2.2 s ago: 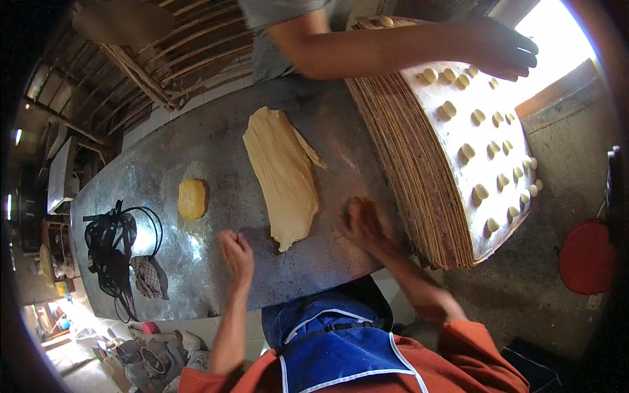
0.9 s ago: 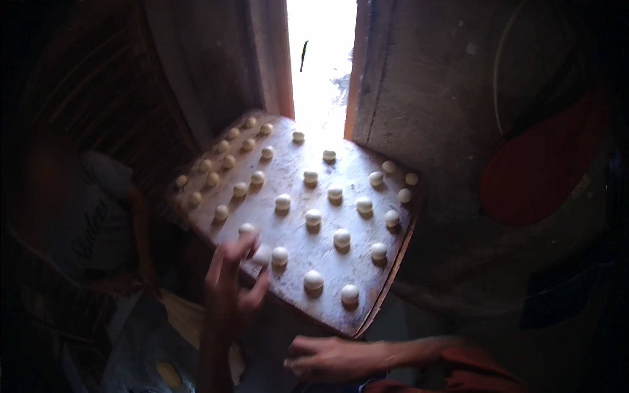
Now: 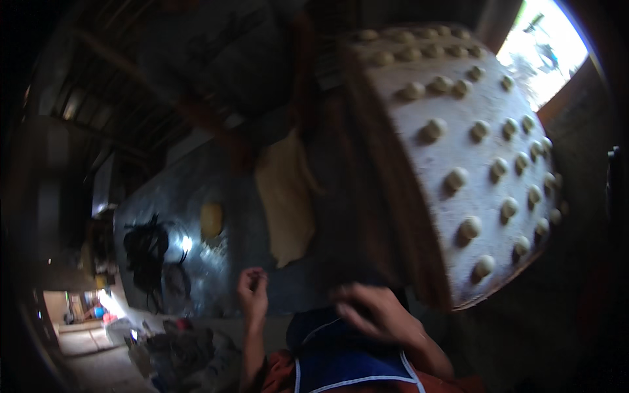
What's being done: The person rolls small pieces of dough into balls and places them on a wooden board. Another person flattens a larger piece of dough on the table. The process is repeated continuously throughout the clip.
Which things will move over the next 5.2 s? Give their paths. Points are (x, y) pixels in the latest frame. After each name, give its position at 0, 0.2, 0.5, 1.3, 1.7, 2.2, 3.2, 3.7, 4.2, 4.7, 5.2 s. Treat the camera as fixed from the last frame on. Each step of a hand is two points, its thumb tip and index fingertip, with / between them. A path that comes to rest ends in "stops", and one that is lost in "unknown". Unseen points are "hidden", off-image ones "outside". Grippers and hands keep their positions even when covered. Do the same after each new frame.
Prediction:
large flattened dough piece: (286, 201) (286, 201) (275, 212) (280, 212) stops
small dough ball: hidden hidden hidden hidden (295, 337) (282, 315) (266, 287) (260, 289) (255, 291) (247, 284) (342, 218)
small dough ball: hidden hidden hidden (278, 327) hidden hidden hidden hidden hidden hidden (341, 284)
left hand: (265, 276)/(263, 272) (283, 297)/(284, 295) (301, 269)/(313, 270) (303, 272)/(313, 276) (293, 333)/(292, 332) (279, 275)/(267, 274) (264, 278)/(258, 278) (250, 267)/(244, 265) (259, 281)/(253, 276) (256, 289)/(247, 276) (341, 227)/(347, 204)
right hand: (344, 312)/(339, 294) (305, 266)/(302, 247) (305, 291)/(304, 279) (267, 324)/(274, 325) (273, 296)/(279, 296) (328, 279)/(331, 269) (331, 272)/(336, 266) (329, 256)/(335, 253) (333, 268)/(341, 263) (341, 256)/(343, 253) (344, 290)/(343, 283)

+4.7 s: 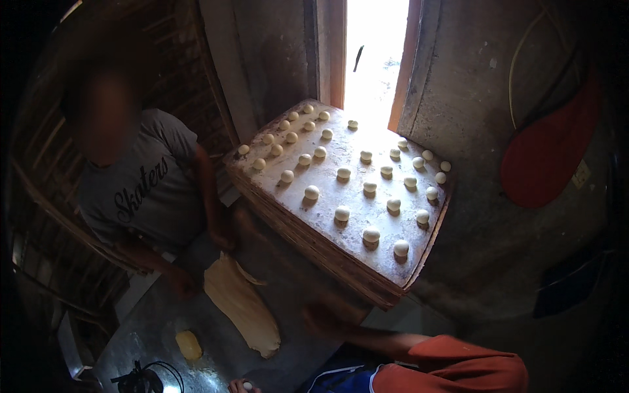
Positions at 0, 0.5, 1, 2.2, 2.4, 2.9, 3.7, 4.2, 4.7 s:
small dough ball: (247, 386) (284, 279) (376, 147) hidden hidden hidden hidden hidden hidden
small dough ball: hidden hidden hidden hidden hidden hidden (298, 354) (322, 381) (277, 376)
left hand: (257, 386)/(243, 379) (287, 287)/(282, 268) (377, 147)/(364, 118) (233, 385)/(231, 363) (216, 365)/(216, 352) (276, 360)/(290, 363) (285, 348)/(292, 353) (307, 380)/(305, 385) (268, 367)/(260, 370)
right hand: (309, 324)/(310, 321) (326, 343)/(322, 338) (385, 119)/(396, 96) (231, 361)/(224, 347) outside/(251, 382) (289, 377)/(288, 365) outside (266, 374)/(275, 372) (310, 347)/(310, 337)

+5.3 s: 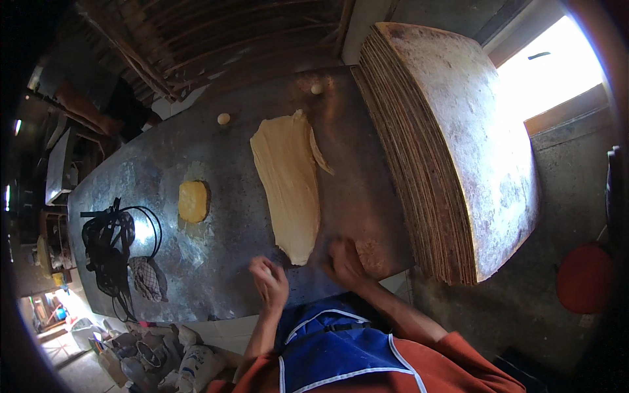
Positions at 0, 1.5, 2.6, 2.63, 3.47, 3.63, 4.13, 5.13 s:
small dough ball: hidden (467, 231) (491, 219) stops
small dough ball: hidden (420, 286) (496, 247) stops
small dough ball: hidden hidden hidden hidden (279, 265) (249, 260) hidden hidden
left hand: (270, 264)/(261, 265) (444, 237)/(479, 217) (287, 251)/(285, 233) (290, 255)/(288, 239) (303, 264)/(309, 267) (308, 293)/(304, 295) (248, 247)/(232, 240) (246, 252)/(237, 253)
right hand: (331, 256)/(336, 247) (428, 296)/(440, 276) (306, 258)/(293, 265) (299, 252)/(285, 261) (275, 272)/(273, 273) (248, 262)/(262, 270) (339, 234)/(346, 225) (348, 235)/(355, 230)

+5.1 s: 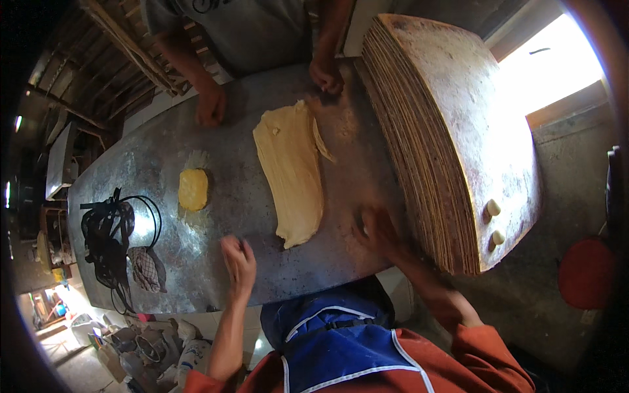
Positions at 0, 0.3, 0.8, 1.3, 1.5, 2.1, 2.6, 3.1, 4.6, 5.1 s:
small dough ball: (492, 207) (492, 207) (492, 207) (492, 207) (492, 207) (490, 194) stops
small dough ball: (251, 263) (250, 266) (251, 268) (384, 231) (529, 197) (514, 194) stops
small dough ball: hidden (368, 238) (422, 248) (500, 259) (533, 263) (517, 227) stops
left hand: (247, 242)/(237, 243) (251, 259)/(246, 258) (258, 265)/(252, 262) (377, 249)/(405, 239) (518, 204)/(546, 190) (478, 202)/(496, 171) (312, 257)/(297, 251) (307, 271)/(303, 262) (282, 246)/(267, 246) (265, 255)/(257, 255)
right hand: (349, 225)/(356, 220) (353, 235)/(358, 226) (338, 240)/(346, 235) (371, 283)/(371, 274) (525, 275)/(547, 258) (523, 249)/(540, 243) (358, 279)/(355, 267) (303, 240)/(298, 253) (316, 243)/(323, 232) (355, 248)/(360, 238)

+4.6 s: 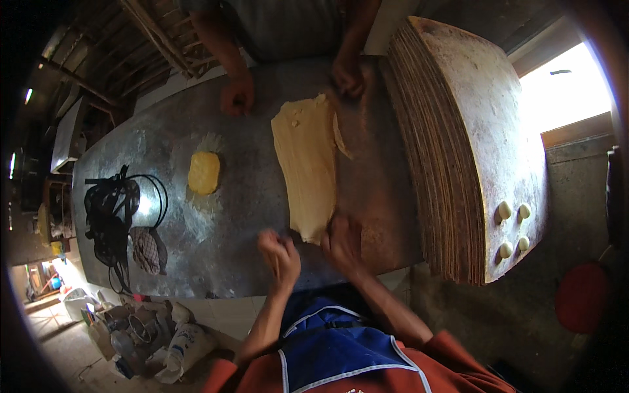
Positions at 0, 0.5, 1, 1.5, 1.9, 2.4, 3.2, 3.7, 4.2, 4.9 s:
large flattened dough piece: (307, 167) (307, 167) (307, 167) (309, 165) (313, 153) stops
small dough ball: hidden (266, 252) (263, 252) (260, 252) (266, 261) (260, 259) (252, 256) (511, 207) (539, 207) (539, 207)
small dough ball: hidden (375, 239) (375, 243) (375, 248) (374, 252) hidden hidden (429, 287) (539, 234) (539, 234)
left hand: (291, 238)/(275, 236) (272, 245)/(264, 245) (270, 229)/(265, 225) (268, 259)/(255, 242) (264, 254)/(256, 251) (262, 225)/(252, 221) (259, 257)/(254, 247) (506, 216)/(535, 212) (535, 207)/(562, 176) (302, 226)/(303, 208)
right hand: (324, 238)/(333, 227) (363, 246)/(369, 237) (342, 219)/(350, 215) (318, 243)/(322, 230) (362, 258)/(370, 242) (341, 228)/(351, 221) (353, 247)/(358, 243) (442, 301)/(452, 278) (547, 263)/(564, 263) (322, 228)/(307, 240)

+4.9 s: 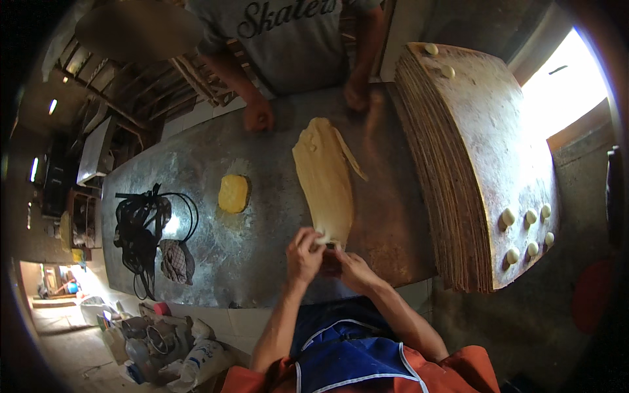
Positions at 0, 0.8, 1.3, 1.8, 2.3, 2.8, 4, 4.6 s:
small dough ball: hidden hidden hidden (300, 281) (287, 254) hidden (312, 289) (286, 275)
small dough ball: hidden (311, 287) hidden hidden hidden hidden hidden (379, 271)
left hand: (319, 243)/(319, 227) (326, 264)/(333, 264) (300, 286)/(301, 290) (309, 271)/(298, 269) (287, 243)/(276, 239) (303, 264)/(296, 264) (313, 289)/(312, 280) (291, 275)/(286, 270)
right hand: (337, 245)/(323, 256) (305, 287)/(304, 281) (338, 266)/(339, 262) (356, 279)/(362, 273) (371, 232)/(379, 223) (356, 261)/(363, 256) (356, 280)/(354, 273) (377, 275)/(376, 270)

